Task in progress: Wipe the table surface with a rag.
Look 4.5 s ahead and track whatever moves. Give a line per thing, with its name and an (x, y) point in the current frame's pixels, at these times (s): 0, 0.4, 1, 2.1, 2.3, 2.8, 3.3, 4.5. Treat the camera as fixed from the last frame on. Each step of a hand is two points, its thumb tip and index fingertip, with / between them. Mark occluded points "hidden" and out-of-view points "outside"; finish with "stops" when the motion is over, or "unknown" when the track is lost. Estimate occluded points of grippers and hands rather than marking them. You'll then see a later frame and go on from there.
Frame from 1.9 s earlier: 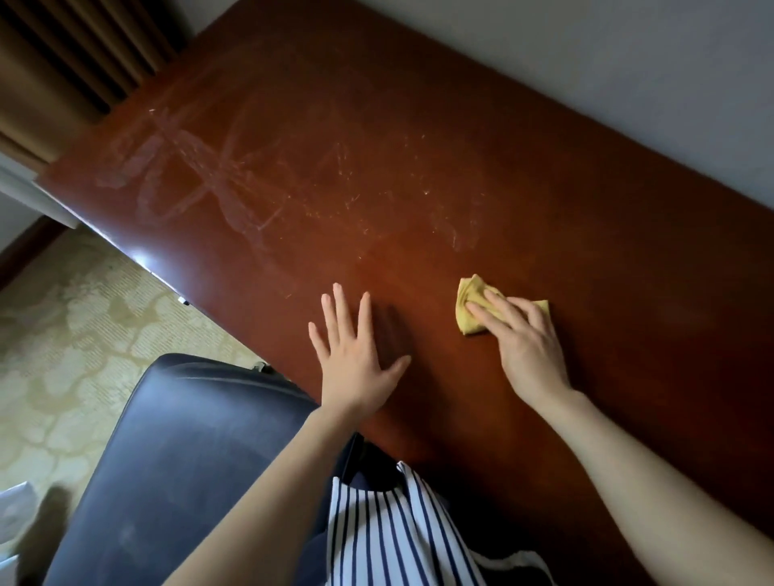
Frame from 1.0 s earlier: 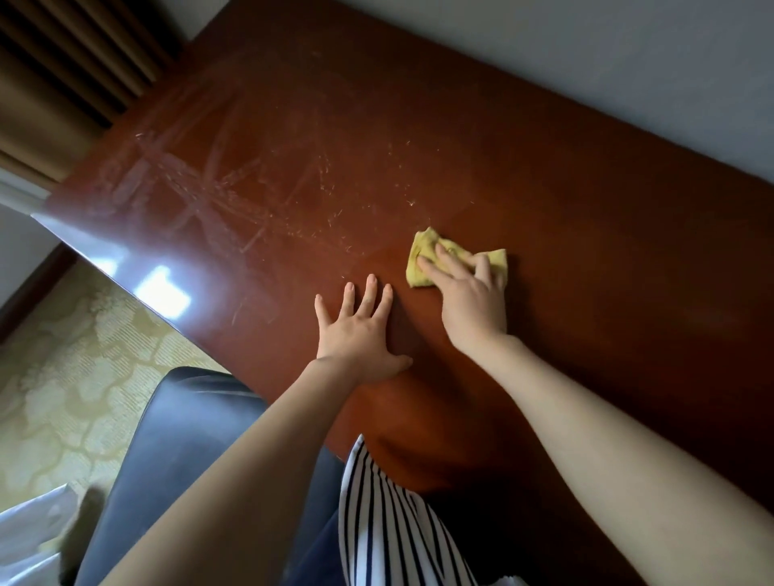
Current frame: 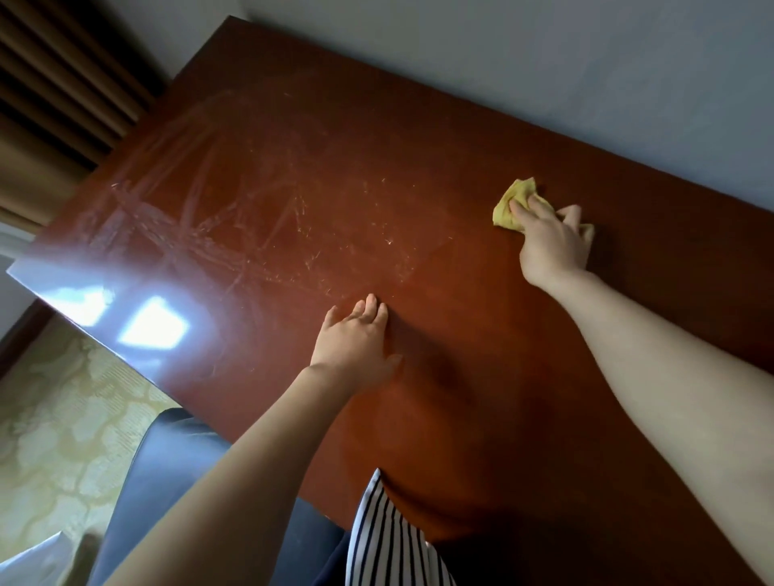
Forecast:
yellow rag: (520, 205) (411, 245) (517, 221) (494, 242) (550, 185) (545, 190) (522, 337) (416, 390)
left hand: (402, 347)/(385, 292) (400, 347)/(382, 291) (432, 309)/(419, 271) (438, 310)/(428, 277) (440, 310)/(429, 278) (438, 308)/(427, 278) (438, 314)/(427, 278) (280, 467)/(249, 410)
right hand: (534, 236)/(512, 199) (413, 258)/(386, 237) (543, 245)/(506, 222) (509, 261)/(478, 243) (567, 205)/(545, 184) (545, 209)/(528, 186) (548, 361)/(509, 339) (420, 410)/(394, 373)

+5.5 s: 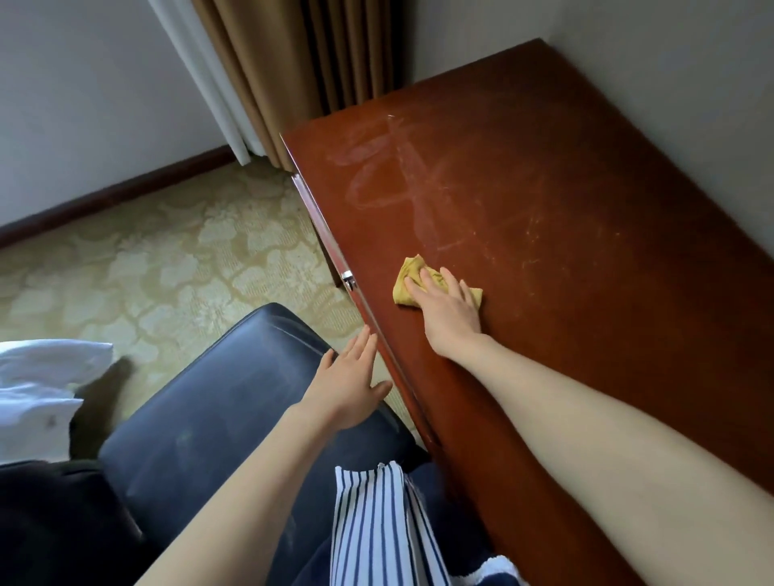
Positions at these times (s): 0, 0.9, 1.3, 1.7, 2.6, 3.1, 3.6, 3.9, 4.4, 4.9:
yellow rag: (423, 283) (556, 341) (549, 270) (484, 357) (620, 250) (529, 299) (583, 374) (662, 313) (726, 221) (628, 211)
left hand: (391, 374)/(373, 323) (441, 406)/(412, 312) (430, 407)/(414, 311) (446, 391)/(418, 315) (484, 377)/(469, 301) (475, 355)/(469, 302) (538, 352)/(546, 284) (563, 344)/(583, 271) (567, 340)/(590, 265) (552, 349)/(582, 267)
right hand: (438, 303)/(407, 268) (586, 370)/(543, 328) (544, 295)/(533, 257) (491, 382)/(464, 343) (621, 257)/(617, 245) (521, 304)/(515, 280) (591, 394)/(576, 374) (662, 340)/(662, 314) (727, 230)/(729, 223) (622, 229)/(618, 216)

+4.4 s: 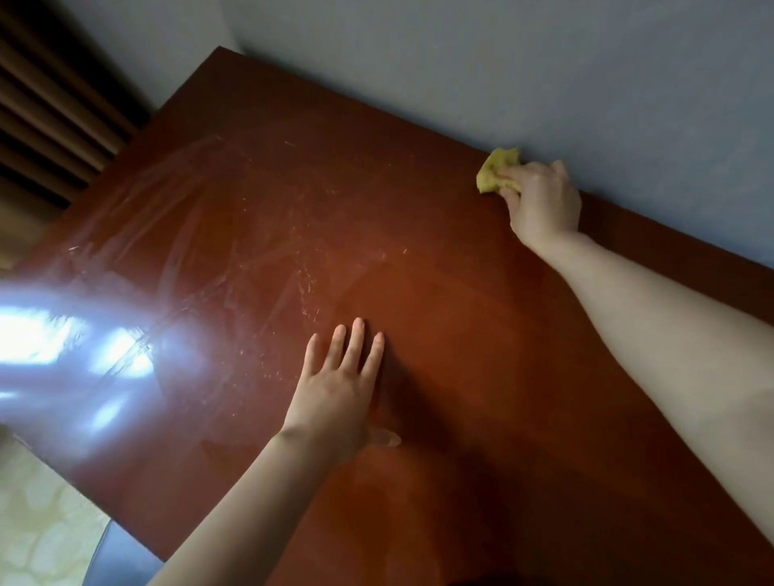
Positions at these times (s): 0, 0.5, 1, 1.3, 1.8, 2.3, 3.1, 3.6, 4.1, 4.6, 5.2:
yellow rag: (501, 172) (398, 219) (490, 279) (516, 189) (391, 161) (376, 287) outside hidden hidden outside (576, 468)
left hand: (402, 426)/(381, 320) (395, 443)/(375, 325) (397, 441)/(377, 324) (399, 443)/(378, 325) (399, 438)/(372, 323) (398, 442)/(377, 327) outside unknown
right hand: (506, 183)/(505, 171) (403, 242)/(393, 227) (510, 303)/(494, 281) (516, 207)/(515, 190) (385, 176)/(376, 162) (371, 305)/(352, 287) outside unknown

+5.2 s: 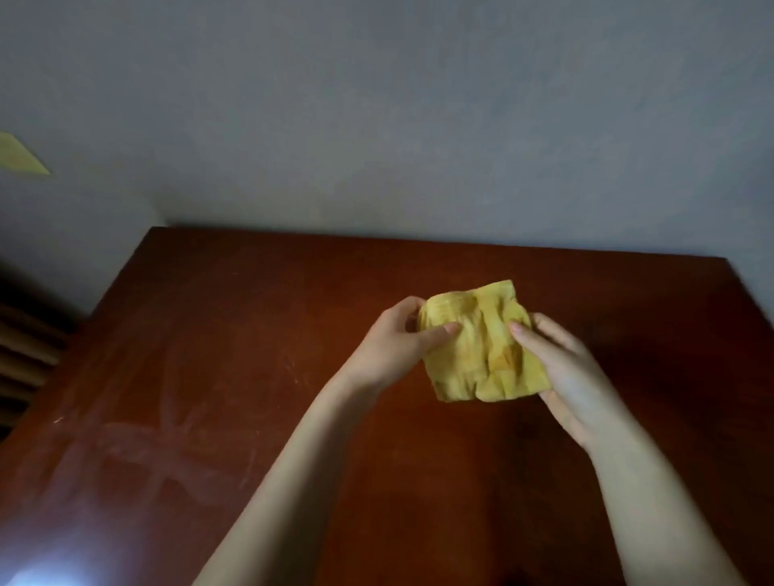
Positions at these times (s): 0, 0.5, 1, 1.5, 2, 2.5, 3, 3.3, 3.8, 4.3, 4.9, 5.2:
yellow rag: (481, 343) (375, 354) (364, 405) (387, 332) (289, 393) (300, 486) (336, 309) (314, 306) (272, 382) (205, 452) (205, 546) (328, 520)
left hand: (456, 325)/(448, 319) (327, 329)/(330, 310) (323, 360)/(330, 342) (303, 363)/(300, 343) (217, 409)/(224, 358) (243, 455)/(248, 368) (237, 432)/(235, 380) (185, 427)/(192, 408) (180, 440)/(190, 413) (69, 497)/(105, 443) (9, 544)/(13, 426) outside/(15, 431)
right hand: (507, 326)/(495, 320) (392, 339)/(396, 330) (341, 436)/(353, 406) (388, 359)/(379, 328) (277, 419)/(280, 389) (322, 504)/(285, 478) (340, 326)/(328, 302) (306, 325)/(300, 300) (268, 417)/(252, 380) (183, 473)/(195, 436) outside/(201, 528) (308, 533)/(338, 497)

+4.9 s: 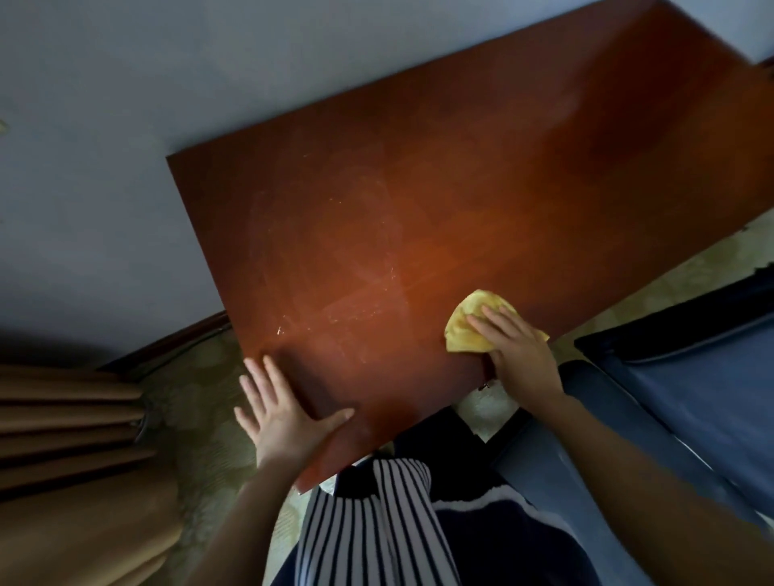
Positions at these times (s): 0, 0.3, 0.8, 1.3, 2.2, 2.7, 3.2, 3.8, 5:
yellow rag: (484, 323) (545, 260) (433, 334) (482, 336) (380, 410) (509, 330) (384, 355) (401, 315) (377, 395)
left hand: (357, 406)/(261, 353) (362, 437)/(263, 358) (347, 461)/(265, 357) (347, 464)/(268, 363) (335, 470)/(271, 362) (334, 467)/(275, 361) (336, 469)/(274, 362) (336, 464)/(272, 359) (329, 468)/(275, 386)
right hand: (496, 351)/(470, 317) (539, 274)/(537, 248) (421, 361)/(412, 335) (496, 356)/(469, 328) (374, 440)/(358, 407) (514, 342)/(497, 314) (370, 381)/(357, 354) (417, 333)/(388, 312) (383, 423)/(356, 398)

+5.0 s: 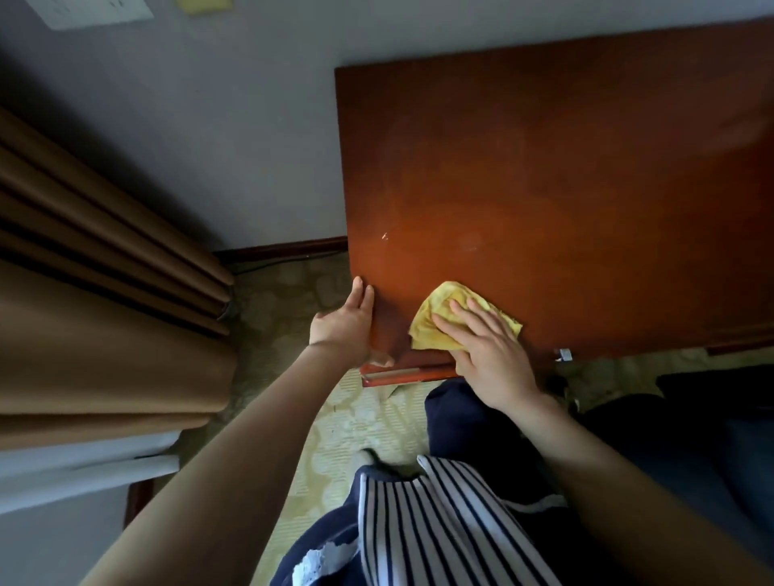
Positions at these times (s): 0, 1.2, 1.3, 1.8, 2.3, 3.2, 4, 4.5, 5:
yellow rag: (455, 318) (443, 272) (435, 291) (588, 302) (623, 282) (415, 355) (383, 226) (366, 161) (364, 157)
left hand: (390, 363)/(368, 278) (384, 372)/(367, 277) (384, 372)/(367, 277) (385, 374)/(368, 280) (388, 374)/(369, 281) (353, 396)/(333, 315) (384, 293)/(338, 230) (388, 270)/(339, 200) (379, 261)/(334, 217)
right hand: (451, 345)/(435, 314) (427, 296)/(416, 266) (426, 319)/(409, 287) (582, 336)/(575, 297) (595, 289)/(604, 261) (398, 381)/(387, 344) (395, 251)/(366, 220) (366, 181)/(348, 152) (366, 176)/(343, 151)

